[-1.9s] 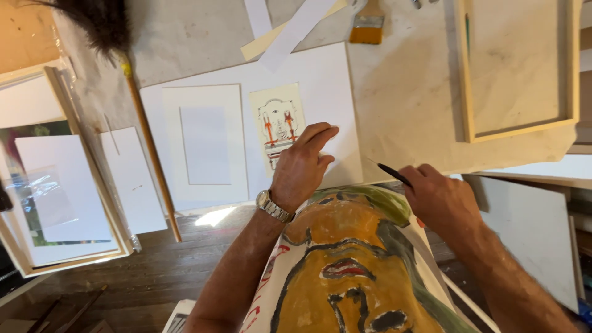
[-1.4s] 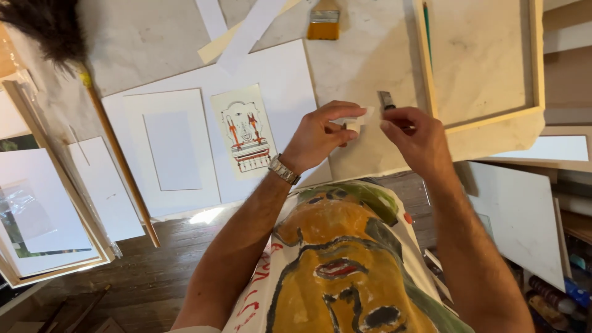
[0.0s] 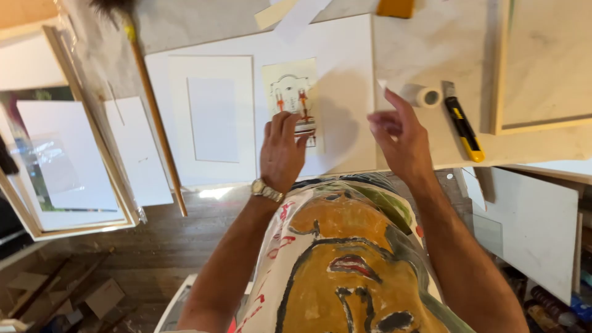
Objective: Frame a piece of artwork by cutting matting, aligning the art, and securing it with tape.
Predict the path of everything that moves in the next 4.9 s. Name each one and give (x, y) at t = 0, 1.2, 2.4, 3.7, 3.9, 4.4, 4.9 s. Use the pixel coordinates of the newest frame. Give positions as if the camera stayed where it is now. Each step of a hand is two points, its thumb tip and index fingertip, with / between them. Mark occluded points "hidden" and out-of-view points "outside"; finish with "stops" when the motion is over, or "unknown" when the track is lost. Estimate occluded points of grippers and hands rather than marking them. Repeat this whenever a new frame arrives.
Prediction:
small piece of white tape: (382, 84) (297, 82) (279, 152) (280, 79) (280, 86) (309, 90) (301, 99)
small cream card with red and black drawing: (291, 100) (266, 134) (227, 134) (267, 136) (265, 136) (264, 142) (268, 142)
left hand: (309, 137)/(304, 118) (270, 104)/(262, 83) (248, 169)/(256, 165) (278, 167)/(255, 133) (279, 162)/(254, 131) (265, 101)/(265, 97) (286, 111)/(283, 96)
right hand: (374, 123)/(389, 90) (310, 101)/(306, 80) (292, 138)/(298, 141) (281, 79)/(291, 90) (281, 85)/(290, 97) (313, 95)/(310, 100) (305, 100)/(308, 99)

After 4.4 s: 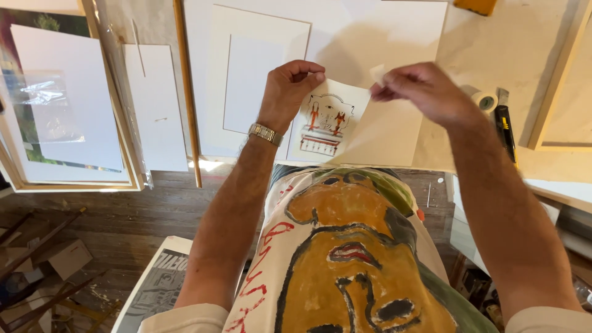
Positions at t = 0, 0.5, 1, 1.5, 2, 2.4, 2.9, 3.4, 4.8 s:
small piece of white tape: (378, 73) (367, 82) (359, 91) (358, 89) (359, 65) (349, 56) (349, 56) (349, 56) hidden
small cream card with red and black drawing: (327, 122) (337, 123) (340, 129) (338, 127) (347, 111) stops
white window mat: (254, 83) (254, 83) (254, 83) (254, 83) (254, 83) (247, 85) (244, 86) (276, 97) (344, 109)
left hand: (325, 77)/(324, 72) (350, 92)/(350, 75) (353, 97)/(344, 93) (350, 92)/(340, 81) (305, 74)/(293, 56) (218, 111)/(197, 96) (219, 107)/(200, 90) (232, 118)/(230, 106) (291, 123)/(294, 103)
right hand: (385, 79)/(376, 85) (373, 84)/(375, 83) (365, 92)/(367, 91) (367, 96)/(364, 89) (357, 74)/(366, 74) (369, 57)/(376, 52) (286, 127)/(298, 111) (329, 128)/(332, 113) (389, 142)/(390, 124)

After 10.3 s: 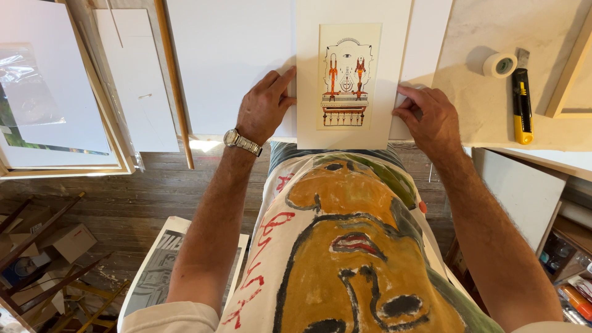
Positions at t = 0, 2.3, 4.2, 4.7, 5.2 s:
white paper strip: hidden outside (388, 18) hidden hidden
wide brush with orange bristles: hidden outside hidden hidden (477, 145)
left hand: (293, 100)/(295, 70) (298, 63)/(268, 25) (338, 31)/(343, 24) unknown
right hand: (393, 108)/(399, 88) (337, 5)/outside unknown

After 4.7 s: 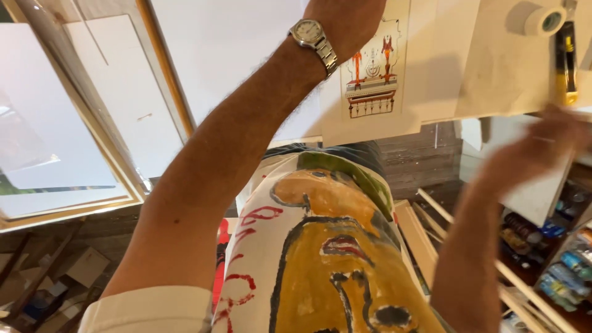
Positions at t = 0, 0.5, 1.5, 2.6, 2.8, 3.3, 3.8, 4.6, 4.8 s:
small cream card with red and black drawing: (373, 68) (373, 68) (373, 68) (373, 68) (373, 68) (373, 68) (373, 68) (366, 75) (363, 78)
wide brush with orange bristles: hidden (566, 123) hidden outside stops
right hand: (517, 122)/(512, 111) (510, 114)/(509, 89) (466, 47)/(434, 42) (442, 120)/(440, 113) (467, 38)/(477, 14) outside outside (426, 67)/(432, 52) (421, 71)/(425, 52)

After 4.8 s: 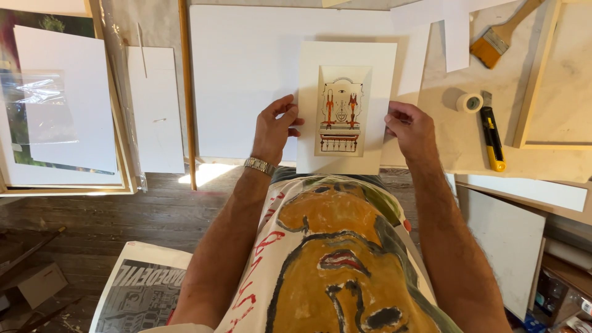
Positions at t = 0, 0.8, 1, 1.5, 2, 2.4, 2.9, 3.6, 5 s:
small cream card with red and black drawing: (341, 113) (348, 97) (348, 86) (326, 96) (319, 91) stops
white window mat: (343, 109) (347, 103) (348, 88) (326, 95) (318, 93) stops
left hand: (294, 110)/(292, 100) (273, 104)/(280, 96) (278, 98)/(279, 79) (299, 47)/(309, 46) (257, 93)/(256, 94) (253, 141)/(257, 121) (250, 141)/(257, 121) (261, 113)/(253, 91) (300, 129)/(302, 116)
right hand: (387, 118)/(391, 106) (417, 109)/(423, 98) (392, 128)/(402, 110) (328, 149)/(323, 147) (309, 131)/(318, 133) (264, 92)/(278, 89) (258, 90)/(270, 92) (368, 93)/(387, 87) (453, 70)/(474, 61)

